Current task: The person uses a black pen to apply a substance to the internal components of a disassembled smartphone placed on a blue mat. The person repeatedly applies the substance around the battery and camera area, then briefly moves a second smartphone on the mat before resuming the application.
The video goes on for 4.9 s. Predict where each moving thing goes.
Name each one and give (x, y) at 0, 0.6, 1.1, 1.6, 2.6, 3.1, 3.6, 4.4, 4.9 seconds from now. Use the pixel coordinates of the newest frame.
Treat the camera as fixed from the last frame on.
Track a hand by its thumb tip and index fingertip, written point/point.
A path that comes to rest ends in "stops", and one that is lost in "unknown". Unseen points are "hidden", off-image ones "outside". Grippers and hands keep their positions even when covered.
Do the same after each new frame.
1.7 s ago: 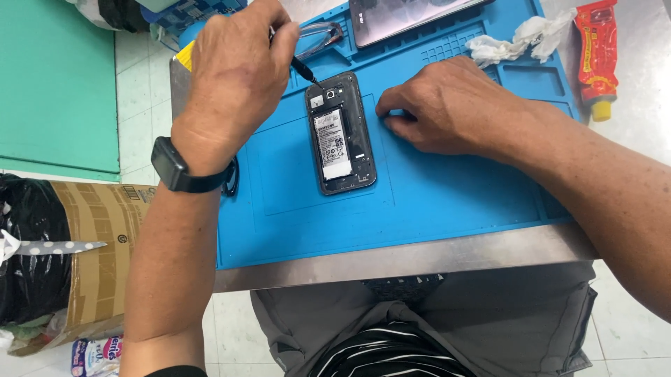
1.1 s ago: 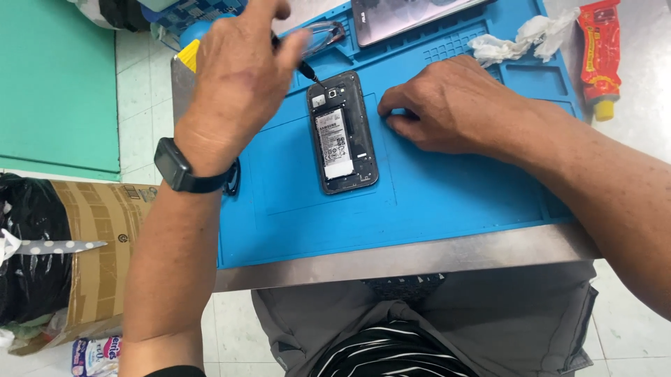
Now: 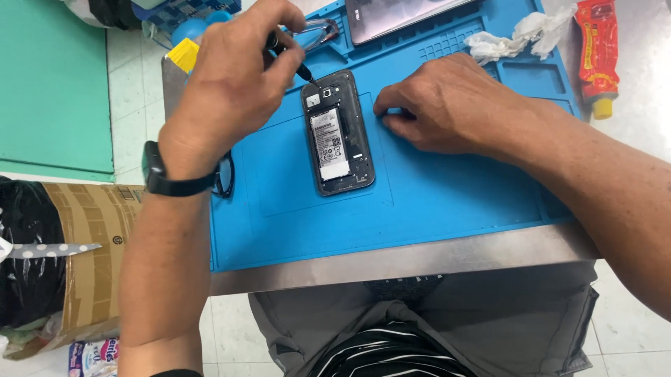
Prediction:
left hand: (296, 47)/(292, 33) (281, 43)/(279, 40) (293, 51)/(278, 47) (285, 34)/(269, 56) (309, 46)/(292, 18) (299, 52)/(293, 11) (297, 26)/(286, 25) (285, 50)/(288, 44) (285, 49)/(301, 35)

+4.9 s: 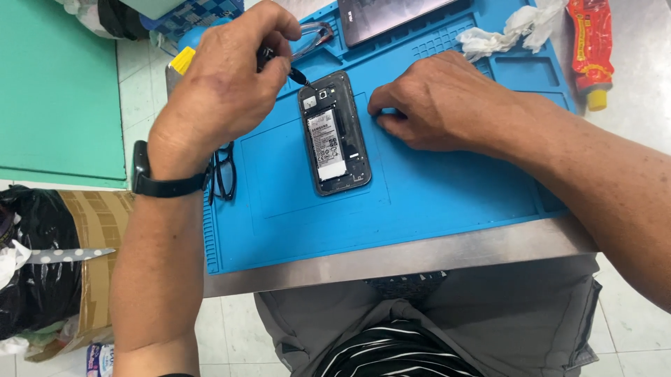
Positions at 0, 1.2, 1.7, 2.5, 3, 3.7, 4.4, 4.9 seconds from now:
left hand: (279, 53)/(294, 39) (289, 58)/(286, 54) (295, 38)/(275, 32) (293, 43)/(267, 61) (283, 34)/(261, 55) (293, 38)/(277, 28) (280, 34)/(273, 32) (288, 26)/(278, 39)

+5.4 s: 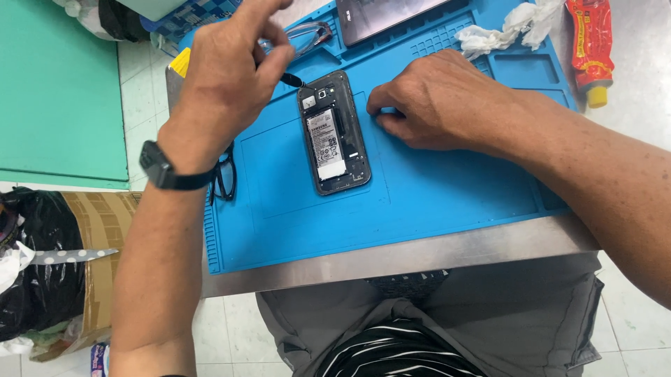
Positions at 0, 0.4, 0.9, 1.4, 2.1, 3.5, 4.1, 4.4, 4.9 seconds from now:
black pen-shaped precision screwdriver: (281, 74) (293, 66) (263, 58) (274, 65) (279, 70) (282, 65) (281, 62) (286, 64) (304, 54)
left hand: (288, 48)/outside (305, 76)/(315, 78) (272, 14)/(266, 15) (265, 47)/(263, 14) (284, 46)/(275, 32) (276, 44)/(268, 49) (286, 33)/(268, 28) (280, 37)/(282, 26) (305, 41)/(303, 9)

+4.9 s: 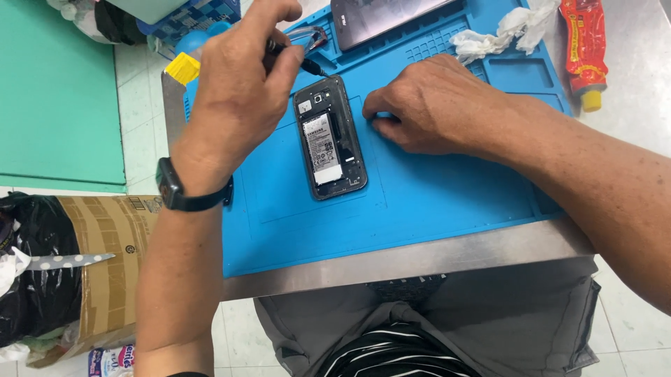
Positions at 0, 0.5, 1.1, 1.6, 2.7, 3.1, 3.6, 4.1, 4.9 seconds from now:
black pen-shaped precision screwdriver: (298, 60) (299, 60) (306, 50) (304, 54) (301, 58) (309, 53) (312, 39) (311, 39) (299, 51)
left hand: (298, 47)/(296, 15) (300, 50)/(302, 15) (320, 20)/(294, 20) (306, 34)/(286, 42) (309, 28)/(296, 28) (295, 12)/(290, 11) (319, 24)/(313, 24) (313, 26)/outside (303, 36)/(291, 19)

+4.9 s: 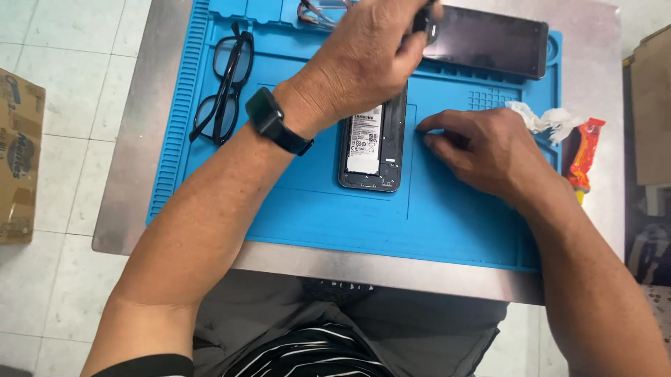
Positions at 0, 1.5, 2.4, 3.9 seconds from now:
black pen-shaped precision screwdriver: (416, 42) (411, 26) (417, 31) (429, 52)
left hand: (426, 31)/(437, 10) (429, 19)/outside (426, 21)/outside (433, 40)/(449, 25)
right hand: (433, 139)/(422, 128) (169, 316)/(153, 300) (456, 102)/(447, 96) (452, 103)/(444, 91)

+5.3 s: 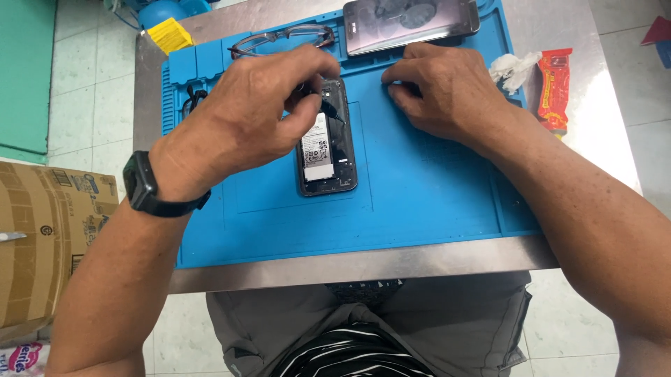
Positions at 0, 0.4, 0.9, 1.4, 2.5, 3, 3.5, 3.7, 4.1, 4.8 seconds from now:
black pen-shaped precision screwdriver: (320, 103) (326, 98) (329, 97) (343, 148) (335, 107) (326, 92) (328, 98) (331, 97) (338, 97) (322, 94)
left hand: (312, 95)/(335, 77) (327, 91)/(349, 68) (322, 94)/(350, 83) (332, 127)/(361, 123) (342, 93)/(352, 72) (341, 74)/(308, 57) (332, 93)/(326, 88) (338, 75)/(323, 84) (331, 89)/(342, 77) (329, 64)/(298, 60)

